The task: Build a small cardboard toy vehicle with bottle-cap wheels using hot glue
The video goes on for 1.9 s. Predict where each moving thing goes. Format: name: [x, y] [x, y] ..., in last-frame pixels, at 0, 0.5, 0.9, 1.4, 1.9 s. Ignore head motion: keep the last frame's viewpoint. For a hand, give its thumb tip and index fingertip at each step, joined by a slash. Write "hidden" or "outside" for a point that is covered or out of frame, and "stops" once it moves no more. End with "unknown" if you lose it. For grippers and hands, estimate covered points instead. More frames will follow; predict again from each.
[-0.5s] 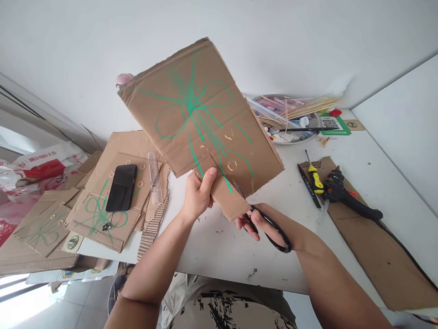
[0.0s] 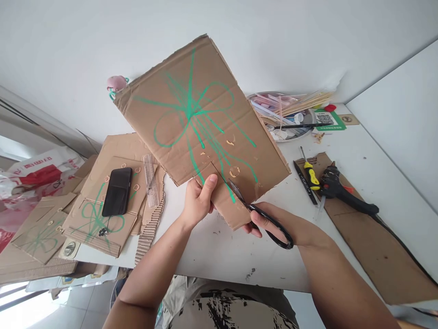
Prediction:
cardboard sheet with green drawing: [204, 131] [197, 126] [193, 125] [185, 116] [187, 118]
black-handled scissors: [259, 217] [251, 210] [241, 223] [243, 220] [241, 215]
left hand: [222, 168]/[209, 202] [216, 165]/[202, 200] [206, 161]/[196, 197] [210, 169]/[197, 207] [208, 169]/[198, 208]
right hand: [249, 211]/[250, 231] [247, 215]/[247, 227] [233, 218]/[240, 225] [220, 216]/[244, 220] [221, 213]/[251, 222]

